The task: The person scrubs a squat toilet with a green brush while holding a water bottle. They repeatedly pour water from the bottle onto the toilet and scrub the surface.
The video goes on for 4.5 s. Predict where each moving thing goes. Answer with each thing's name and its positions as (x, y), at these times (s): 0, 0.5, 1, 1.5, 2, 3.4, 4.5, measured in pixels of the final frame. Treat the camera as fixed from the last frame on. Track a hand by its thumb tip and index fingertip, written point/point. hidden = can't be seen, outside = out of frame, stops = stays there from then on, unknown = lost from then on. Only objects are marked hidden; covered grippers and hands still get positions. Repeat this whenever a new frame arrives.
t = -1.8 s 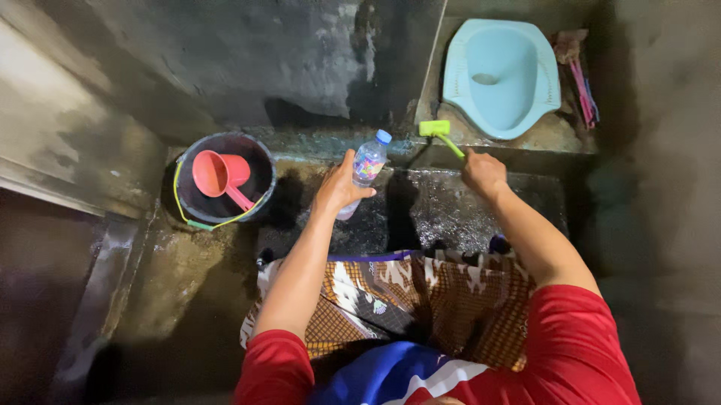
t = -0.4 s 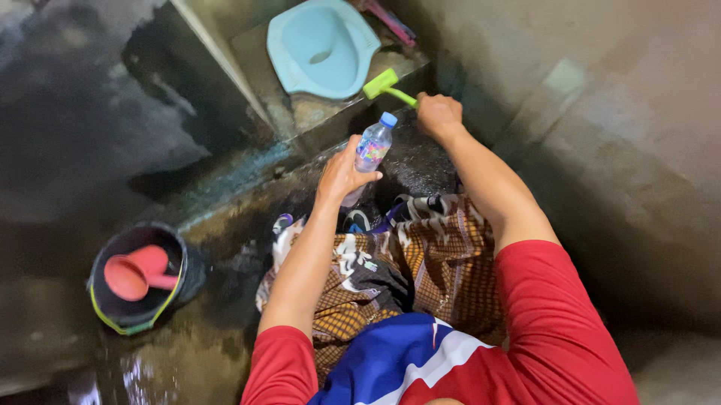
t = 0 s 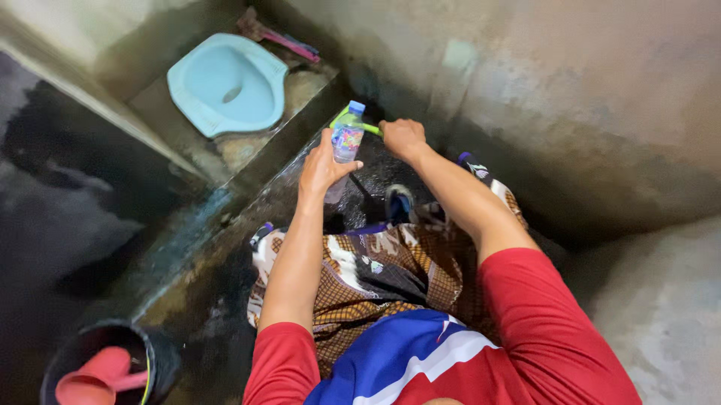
clear plastic water bottle with blue cap: (346, 142) (402, 153) (405, 166) (406, 159) (389, 159) (372, 135) (373, 137)
lime green scrub brush: (363, 125) (436, 200) (437, 204) (435, 193) (423, 196) (410, 174) (410, 169)
left hand: (361, 166)/(334, 131) (404, 175)/(391, 143) (404, 181)/(399, 155) (403, 175)/(398, 150) (385, 177)/(382, 149) (376, 151)/(364, 123) (378, 153)/(365, 123)
right hand: (389, 134)/(385, 131) (442, 220)/(443, 211) (446, 233)/(449, 220) (445, 221)/(443, 219) (425, 222)/(428, 222) (405, 212)/(415, 198) (420, 196)/(420, 194)

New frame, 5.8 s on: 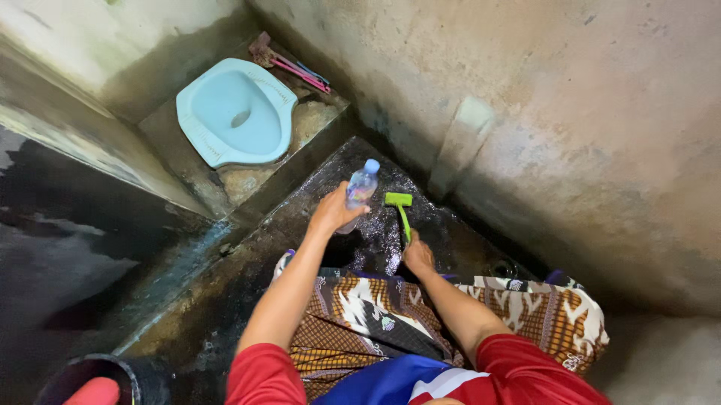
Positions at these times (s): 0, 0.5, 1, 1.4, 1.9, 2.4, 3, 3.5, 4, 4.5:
clear plastic water bottle with blue cap: (359, 189) (305, 234) (297, 212) (299, 209) (342, 195) (341, 216) (352, 244) (377, 238) stops
left hand: (368, 211)/(351, 186) (318, 248)/(313, 231) (310, 228)/(291, 201) (308, 225)/(291, 199) (353, 214)/(333, 181) (353, 230)/(330, 201) (365, 254)/(344, 234) (371, 275)/(359, 241) (357, 303)/(359, 298) (354, 260)/(338, 246)
right hand: (409, 244)/(412, 229) (408, 243)/(403, 231) (406, 243)/(403, 230) (412, 229)/(411, 226) (410, 217)/(410, 219) (409, 245)/(408, 234) (371, 258)/(369, 242) (371, 259)/(385, 239) stops

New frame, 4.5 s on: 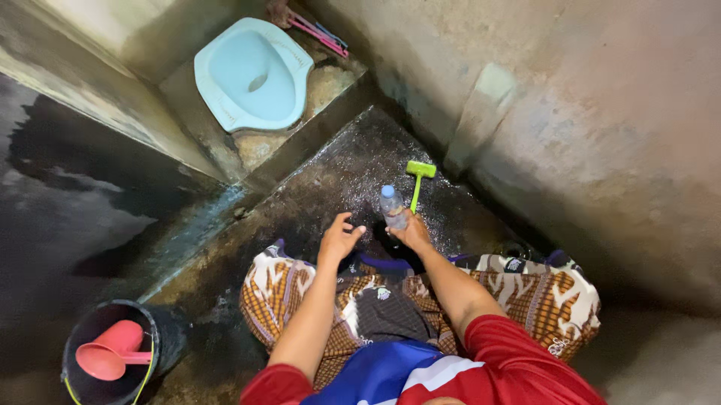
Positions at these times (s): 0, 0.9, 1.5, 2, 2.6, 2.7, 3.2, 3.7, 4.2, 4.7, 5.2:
clear plastic water bottle with blue cap: (393, 209) (391, 200) (364, 169) (369, 167) (373, 160) (373, 158) stops
lime green scrub brush: (419, 179) (419, 179) (410, 163) (403, 192) (405, 170) (404, 180) (410, 148) (403, 183) (401, 160) (397, 151) (391, 185)
left hand: (364, 230)/(349, 215) (397, 216)/(389, 189) (375, 177)/(357, 158) (378, 178)/(363, 156) (383, 172)/(359, 149) (383, 170)/(360, 147) (388, 166)/(367, 138) (390, 164)/(366, 134) (390, 178)/(358, 146) (387, 176)/(360, 150) (385, 175)/(361, 149)
right hand: (387, 229)/(401, 210) (380, 226)/(387, 210) (427, 198)/(427, 186) (419, 237)/(425, 223) (423, 204)/(424, 195) (421, 224)/(423, 208) (425, 177)/(425, 172) (422, 230)/(427, 216) (418, 199)/(417, 194) (413, 187)/(414, 180) (405, 236)/(409, 219)

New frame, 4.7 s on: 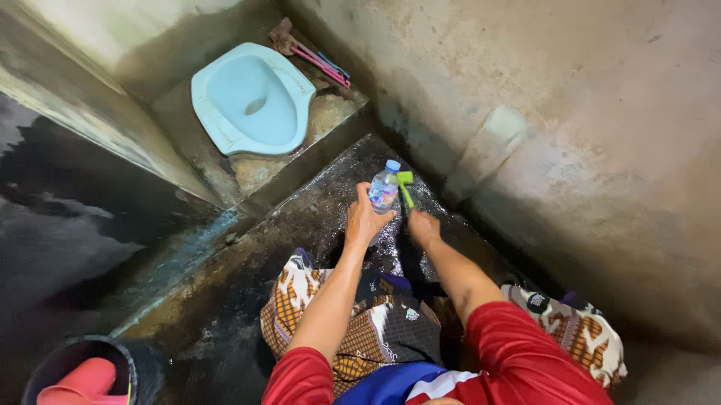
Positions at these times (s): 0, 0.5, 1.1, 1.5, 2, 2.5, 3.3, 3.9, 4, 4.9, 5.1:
clear plastic water bottle with blue cap: (382, 190) (383, 190) (386, 193) (393, 198) (399, 203) stops
lime green scrub brush: (403, 187) (398, 219) (404, 191) (408, 225) (418, 223) (425, 207) (433, 228) (438, 223) (432, 236) (410, 239) (416, 221)
left hand: (394, 211)/(368, 184) (393, 210)/(369, 184) (396, 216)/(374, 188) (400, 219)/(378, 191) (403, 226)/(385, 195) stops
right hand: (413, 220)/(414, 213) (405, 269)/(409, 252) (405, 219)/(407, 219) (416, 274)/(419, 258) (424, 264)/(427, 253) (432, 228)/(432, 228) (426, 261)/(428, 258) (434, 249)/(436, 251) (423, 264)/(426, 265) (409, 272)/(411, 264) (423, 247)/(424, 244)

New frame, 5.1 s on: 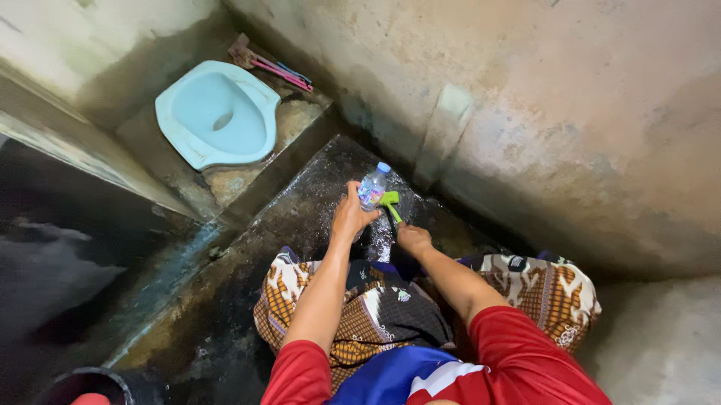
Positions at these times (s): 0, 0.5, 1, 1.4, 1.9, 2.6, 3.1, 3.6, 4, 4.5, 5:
lime green scrub brush: (390, 205) (373, 225) (367, 232) (370, 227) (362, 238) (410, 211) (370, 232) (430, 207) (378, 224) (427, 212) (405, 218)
right hand: (400, 229)/(401, 227) (380, 247)/(382, 245) (376, 268)/(379, 261) (383, 250)/(379, 236) (369, 260)/(370, 252) (447, 236)/(441, 227) (396, 254)/(390, 247) (443, 233)/(444, 231) (403, 251)/(401, 245) (430, 237)/(432, 238) (424, 240)/(427, 244)

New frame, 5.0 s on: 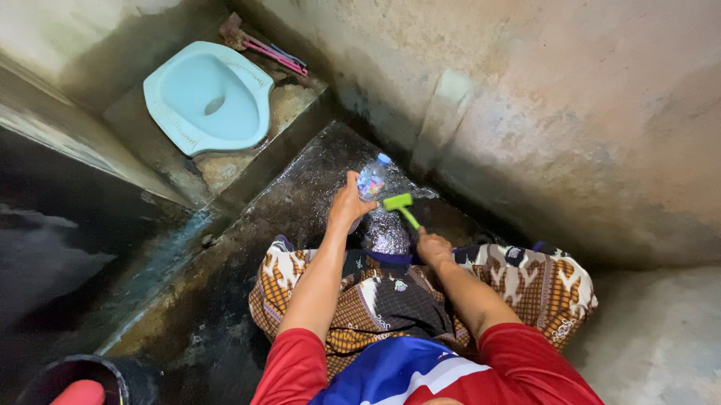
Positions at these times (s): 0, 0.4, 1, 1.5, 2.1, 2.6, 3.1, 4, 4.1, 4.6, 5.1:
lime green scrub brush: (402, 209) (423, 209) (435, 212) (421, 211) (413, 212) (398, 227) (401, 217) (390, 230) (388, 217) (378, 230) (366, 226)
right hand: (421, 231)/(424, 235) (425, 235)/(428, 233) (436, 234)/(440, 232) (426, 233)/(429, 235) (419, 236)/(422, 236) (401, 263)/(406, 248) (409, 246)/(409, 241) (389, 261)/(393, 253) (396, 253)/(399, 243) (382, 258)/(386, 255) (373, 242)/(374, 239)

